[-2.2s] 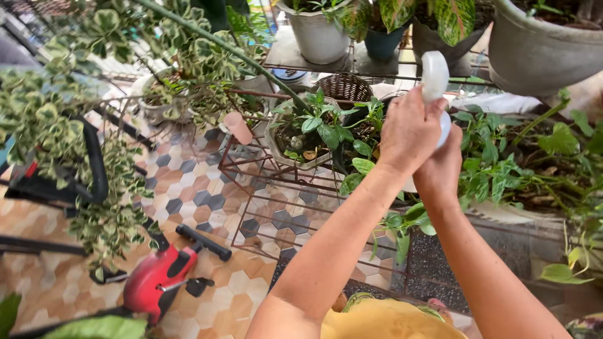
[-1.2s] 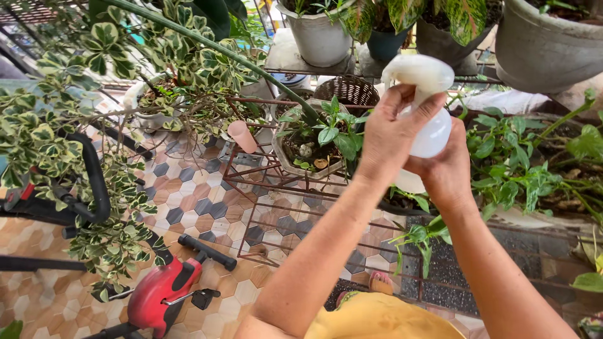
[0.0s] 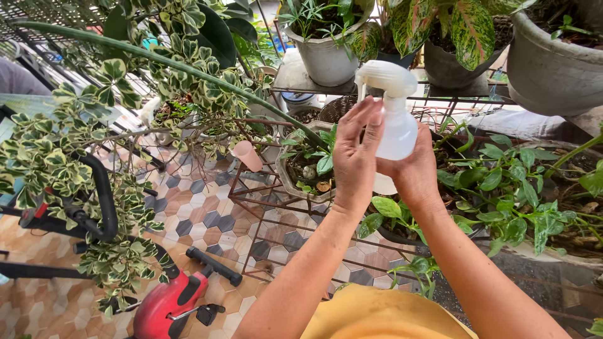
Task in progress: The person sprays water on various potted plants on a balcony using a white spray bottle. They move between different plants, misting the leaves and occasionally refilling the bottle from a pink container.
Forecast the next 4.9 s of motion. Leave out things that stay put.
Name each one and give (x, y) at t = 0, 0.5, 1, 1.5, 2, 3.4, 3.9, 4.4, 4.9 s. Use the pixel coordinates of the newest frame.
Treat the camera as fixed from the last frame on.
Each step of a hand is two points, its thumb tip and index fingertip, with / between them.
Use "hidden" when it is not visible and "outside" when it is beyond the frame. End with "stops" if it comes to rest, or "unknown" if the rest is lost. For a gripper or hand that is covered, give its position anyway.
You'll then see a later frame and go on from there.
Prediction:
white spray bottle: (394, 141) (397, 151) (402, 155) (404, 157) (376, 153) (294, 162) (296, 173) (246, 209) (233, 199)
white trigger spray head: (387, 79) (405, 78) (387, 85) (392, 73) (341, 47) (268, 144) (267, 159) (218, 197) (206, 182)
left hand: (380, 122)/(373, 105) (386, 114)/(367, 82) (416, 106)/(389, 85) (407, 97)/(406, 84) (366, 73)/(325, 21) (314, 176)/(282, 143) (317, 186)/(282, 156) (259, 226)/(246, 195) (251, 213)/(220, 179)
right hand: (369, 155)/(399, 124) (370, 167)/(400, 127) (368, 164)/(415, 135) (371, 173)/(419, 137) (345, 174)/(385, 132) (302, 183)/(304, 142) (313, 147)/(305, 124) (270, 175)/(262, 168) (249, 182)/(252, 174)

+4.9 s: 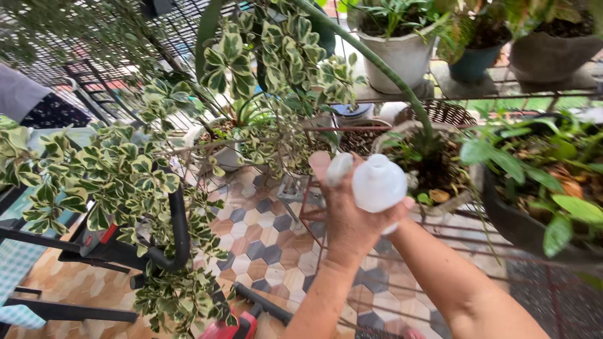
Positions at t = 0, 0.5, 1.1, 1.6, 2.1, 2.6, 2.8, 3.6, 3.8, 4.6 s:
white spray bottle: (380, 188) (381, 157) (363, 153) (387, 155) outside outside outside outside outside outside
white trigger spray head: (338, 169) (344, 138) (327, 136) (338, 134) (556, 128) outside outside outside stops
pink plastic cup: (320, 165) (320, 165) (363, 163) (413, 162) outside outside outside outside outside outside
left hand: (411, 206)/(357, 163) (409, 174)/(358, 132) (392, 171)/(348, 134) (427, 171)/(391, 142) outside outside outside outside outside outside
right hand: (349, 181)/(347, 173) (346, 181)/(346, 168) (337, 189)/(340, 172) (405, 168)/(423, 138) outside outside outside outside outside outside

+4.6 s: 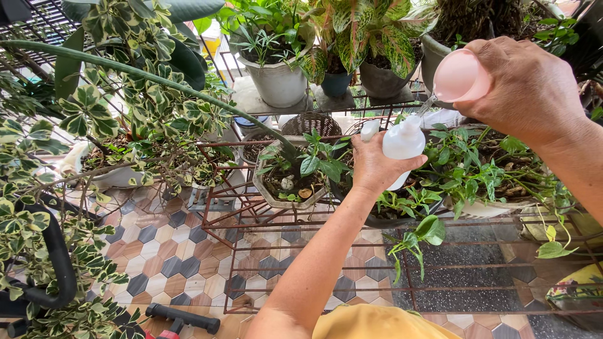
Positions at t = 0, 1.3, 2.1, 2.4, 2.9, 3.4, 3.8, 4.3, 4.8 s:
white spray bottle: (403, 147) (405, 144) (407, 145) (408, 146) (410, 147) (414, 145) (420, 141) stops
white trigger spray head: (369, 130) (372, 128) (373, 128) (375, 128) (377, 128) (380, 125) (388, 120) (388, 118) (393, 116)
pink plastic cup: (464, 77) (467, 73) (461, 82) (449, 88) (435, 107) (545, 191) (480, 329) (450, 307) (451, 273)
left hand: (425, 161)/(392, 135) (429, 159)/(394, 133) (429, 161)/(396, 133) (432, 162)/(398, 135) (435, 163)/(399, 135) (439, 160)/(408, 133) (444, 158)/(415, 129) (439, 156)/(413, 127) (442, 153)/(413, 125)
right hand: (455, 102)/(469, 51) (469, 91)/(468, 44) (469, 93)/(458, 53) (454, 81)/(445, 60) (444, 102)/(421, 81) (541, 222)/(499, 166) (488, 331)/(473, 328) (452, 304)/(455, 304) (440, 281)/(442, 284)

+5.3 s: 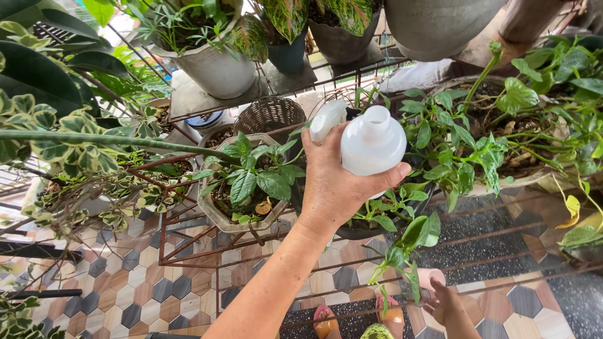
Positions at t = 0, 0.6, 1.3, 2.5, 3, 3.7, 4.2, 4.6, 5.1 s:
white spray bottle: (373, 148) (394, 157) (389, 185) (393, 190) (411, 187) (413, 197) (411, 205) (406, 209) (404, 201)
white trigger spray head: (327, 121) (341, 126) outside outside (489, 8) (461, 44) (417, 59) (416, 57) (403, 68)
left hand: (407, 174)/(363, 128) (433, 189)/(383, 135) outside (316, 34)/outside (468, 96)/outside (444, 102)/(411, 4) (418, 125)/(404, 26) (419, 116)/(422, 35) (413, 125)/(389, 45)
right hand: (430, 271)/(432, 278) (447, 255)/(486, 216) (357, 224)/(399, 159) (356, 234)/(405, 156) (359, 235)/(417, 140) (366, 251)/(425, 148) (361, 265)/(418, 155) (356, 272)/(406, 161) (346, 256)/(400, 158)

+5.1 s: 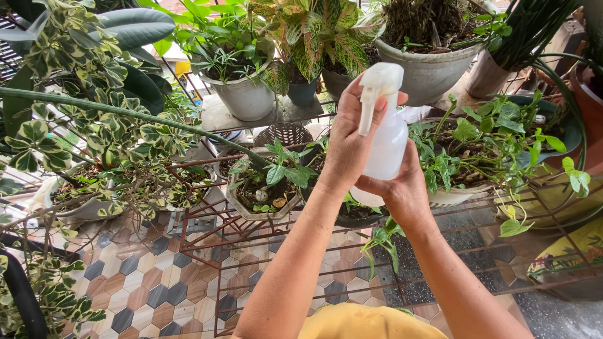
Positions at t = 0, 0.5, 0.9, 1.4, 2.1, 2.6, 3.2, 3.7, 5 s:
white spray bottle: (384, 153) (387, 151) (390, 151) (387, 155) (380, 168) (379, 169) (374, 177) (366, 182) (396, 150)
white trigger spray head: (382, 81) (389, 85) (393, 85) (391, 90) (399, 100) (395, 103) (379, 116) (363, 122) (409, 73)
left hand: (385, 101)/(376, 73) (389, 107)/(379, 71) (392, 99)/(384, 52) (378, 84)/(400, 73) (392, 123)/(373, 88) (385, 124)/(353, 89) (386, 129)/(364, 122) (376, 130)/(377, 125) (416, 187)/(399, 144)
right hand: (353, 179)/(383, 134) (356, 176)/(389, 132) (364, 174)/(396, 135) (362, 179)/(394, 136) (355, 192)/(381, 150) (353, 195)/(378, 151) (340, 195)/(379, 160) (338, 204)/(371, 163) (419, 119)/(458, 24)

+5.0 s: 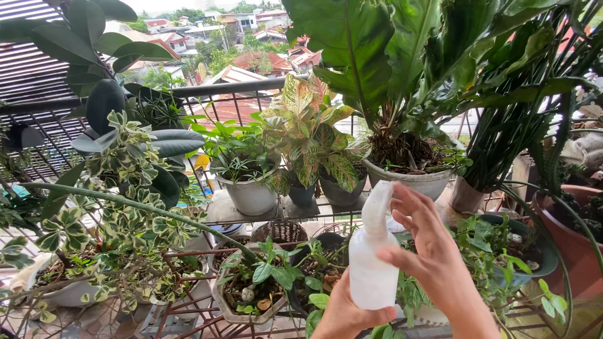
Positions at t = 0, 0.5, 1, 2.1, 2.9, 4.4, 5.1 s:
white spray bottle: (373, 268) (397, 266) (397, 258) (551, 219) outside outside outside
white trigger spray head: (378, 207) (415, 205) (420, 203) outside outside outside outside
large dark green leaf: (504, 94) (504, 94) (504, 94) (504, 94) (504, 94) outside outside
left hand: (389, 309)/(378, 261) (411, 307)/(390, 255) (417, 290)/(390, 252) (563, 264)/(521, 220) outside/(599, 216) (588, 124)/outside (536, 41)/(526, 34)
right hand: (379, 251)/(408, 181) (404, 230)/(405, 208) (407, 215)/(404, 204) (567, 167)/(567, 150) outside outside outside

